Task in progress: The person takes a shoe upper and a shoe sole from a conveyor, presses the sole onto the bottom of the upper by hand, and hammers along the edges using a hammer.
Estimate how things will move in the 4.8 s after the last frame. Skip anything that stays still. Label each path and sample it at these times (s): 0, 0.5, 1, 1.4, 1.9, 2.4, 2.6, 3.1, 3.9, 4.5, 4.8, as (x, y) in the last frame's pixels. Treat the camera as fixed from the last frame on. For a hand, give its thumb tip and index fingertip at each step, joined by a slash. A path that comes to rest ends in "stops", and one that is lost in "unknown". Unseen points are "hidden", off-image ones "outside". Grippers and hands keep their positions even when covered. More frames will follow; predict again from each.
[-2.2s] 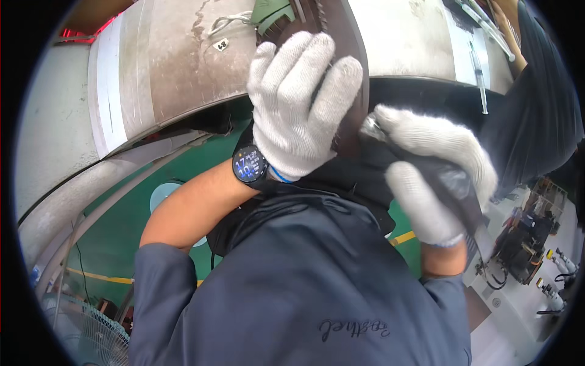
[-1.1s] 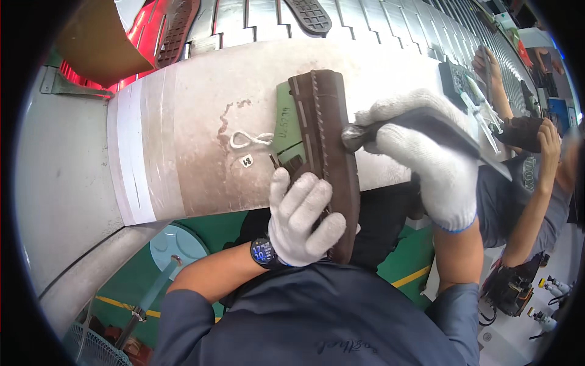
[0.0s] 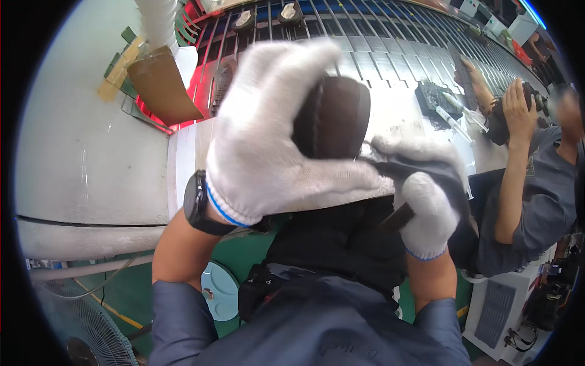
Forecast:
brown soled shoe on green last: (334, 124) (331, 188) (312, 232) (337, 235) (255, 248) (277, 245) (277, 243) (278, 197) (284, 195) (283, 192) (279, 194)
cobbler's hammer: (420, 178) (445, 200) (384, 144) stops
small white number tag: (265, 179) (265, 179) (265, 179) (265, 179) (265, 179) (281, 206) (288, 219) (311, 255) (299, 237) (300, 235) (304, 233)
left hand: (354, 172)/(335, 45) (339, 217)/(339, 144) (321, 288)/(311, 297) (305, 229)/(289, 175) (240, 227)/(238, 207) (251, 231)/(262, 216) (250, 227)/(258, 215) (241, 168)/(260, 158) (247, 165)/(261, 154) stops
right hand: (402, 177)/(388, 153) (418, 259)/(419, 158) (361, 223)/(363, 195) (354, 277)/(325, 224) (302, 185)/(296, 170) (292, 167)/(290, 161) (307, 185)/(304, 178) (329, 253)/(326, 246) (319, 242)/(310, 232) (317, 271)/(309, 230) (308, 266)/(323, 206)

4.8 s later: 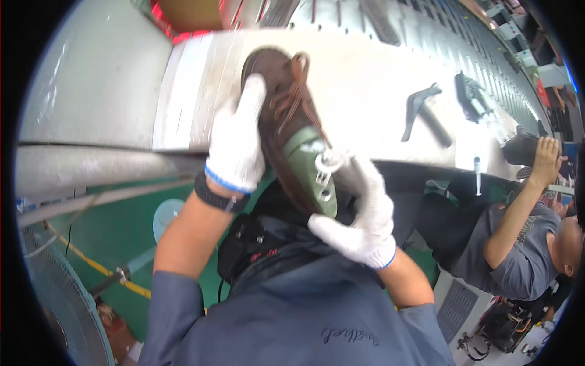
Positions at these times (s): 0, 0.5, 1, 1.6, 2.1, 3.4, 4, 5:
brown soled shoe on green last: (288, 128) (427, 27) (415, 16) (441, 31) stops
dark brown rubber sole: (379, 20) (379, 20) (379, 20) (415, 31) (418, 80) (421, 76) (418, 78) (419, 84)
brown shoe upper on green last: hidden hidden hidden hidden hidden (345, 49) (305, 133) (303, 138)
left hand: (260, 83)/(276, 76) (327, 134)/(326, 102) (340, 149)/(340, 121) (331, 143)/(337, 122) (326, 133)/(332, 117) (328, 117)/(354, 76) (335, 188)/(350, 183) (336, 187)/(345, 187)
right hand: (313, 222)/(348, 150) (444, 37)/(430, 32) (411, 12)/(439, 12) (418, 67)/(408, 65) (412, 97)/(407, 99) (421, 97)/(418, 97) (433, 93)/(423, 84) (439, 99)/(423, 89)

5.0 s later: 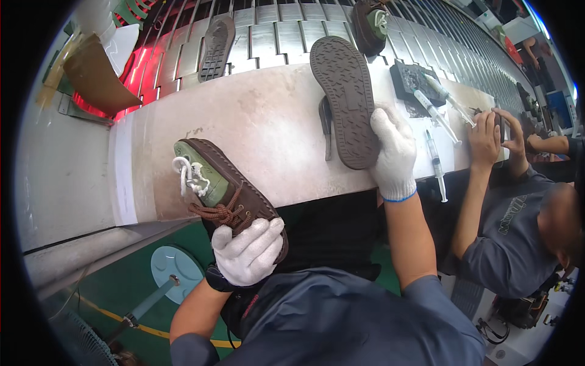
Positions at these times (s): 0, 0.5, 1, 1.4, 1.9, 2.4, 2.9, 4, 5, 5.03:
dark brown rubber sole: (347, 102) (331, 130) (336, 120) (336, 120) (336, 120) (332, 112) (344, 151) (235, 206) (250, 233) (249, 235)
brown shoe upper on green last: (229, 199) (167, 195) (181, 169) (185, 166) (169, 172) (157, 167) (179, 174) (167, 180) (167, 190) (165, 189)
clear plastic syringe: (436, 165) (436, 165) (430, 152) (443, 96) (439, 102) stops
left hand: (272, 238)/(278, 239) (200, 222)/(161, 153) (124, 162)/(128, 105) (137, 161)/(137, 106) (136, 162)/(131, 108) (125, 138)/(125, 97) (143, 117)/(142, 71) (250, 293)/(222, 96) (179, 208)/(225, 127) (173, 200)/(225, 129)
right hand: (378, 113)/(359, 104) (344, 134)/(330, 119) (428, 166)/(438, 156) (455, 116)/(454, 101) (460, 90)/(465, 75) (328, 111)/(319, 95) (353, 173)/(327, 142) (266, 223)/(248, 198) (267, 229)/(249, 211) (267, 229)/(249, 210)

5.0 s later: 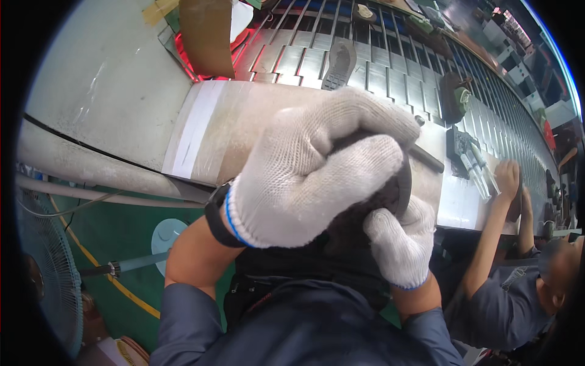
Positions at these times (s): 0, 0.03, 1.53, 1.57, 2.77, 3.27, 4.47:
dark brown rubber sole: (375, 201) (374, 202) (390, 152) (389, 154) (327, 220) (286, 226) (259, 224)
brown shoe upper on green last: (347, 145) (347, 143) (345, 152) (345, 154) (324, 169) (286, 176) (270, 185)
left hand: (386, 153)/(400, 127) (384, 148)/(401, 128) (388, 64)/(402, 58) (388, 65)/(400, 58) (300, 193)/(334, 137) (243, 178)/(263, 152) (246, 193)/(224, 176)
right hand: (365, 211)/(353, 195) (366, 211)/(353, 194) (406, 122)/(387, 113) (407, 121)/(387, 113) (350, 220)/(351, 201) (307, 225)/(316, 209) (277, 222)/(290, 213)

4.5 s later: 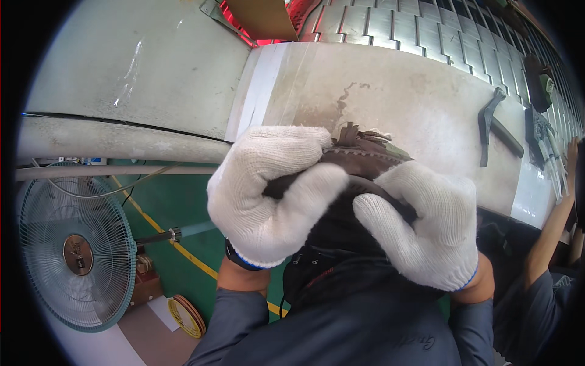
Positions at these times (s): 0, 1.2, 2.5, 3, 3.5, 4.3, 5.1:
dark brown rubber sole: (343, 206) (446, 160) (429, 127) (434, 127) (429, 125) (422, 158) (423, 157)
brown shoe upper on green last: (358, 160) (413, 127) (395, 108) (402, 110) (405, 116) (396, 156) (400, 160)
left hand: (331, 170)/(303, 149) (432, 95)/(422, 48) (430, 171)/(407, 39) (432, 158)/(422, 44) (429, 149)/(436, 58) (385, 76)/(389, 55) (397, 79)/(394, 61)
right hand: (363, 204)/(378, 193) (472, 131)/(478, 90) (402, 174)/(449, 121) (408, 175)/(444, 122) (412, 174)/(443, 125) (421, 102)/(422, 110) (411, 104)/(423, 110)

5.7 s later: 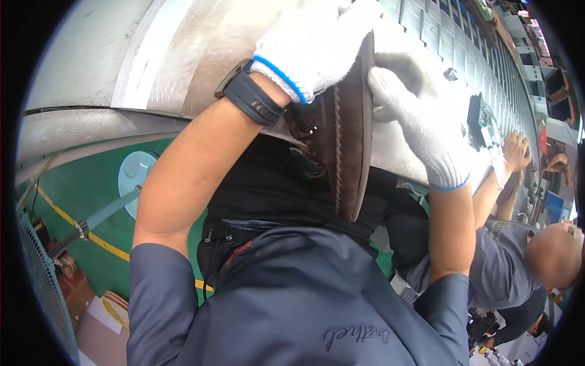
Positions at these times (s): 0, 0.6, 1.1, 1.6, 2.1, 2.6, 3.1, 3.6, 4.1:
dark brown rubber sole: (366, 128) (370, 128) (378, 126) (376, 130) (377, 135) (370, 122) (364, 118) (365, 119) (364, 125)
brown shoe upper on green last: (334, 128) (336, 126) (346, 125) (350, 132) (349, 133) (341, 125) (338, 126) (339, 127) (337, 134)
left hand: (368, 24)/(379, 18) (382, 20)/(382, 29) (377, 100)/(377, 17) (378, 127)/(402, 25) (372, 130)/(400, 33) (361, 130)/(379, 21) (366, 92)/(356, 14) (347, 63)/(346, 15) (346, 59)/(353, 18)
right hand: (362, 80)/(373, 63) (363, 160)/(377, 78) (380, 155)/(382, 82) (362, 220)/(392, 114) (359, 210)/(385, 110) (356, 192)/(376, 100) (359, 172)/(368, 84) (357, 137)/(359, 78) (358, 96)/(360, 85)

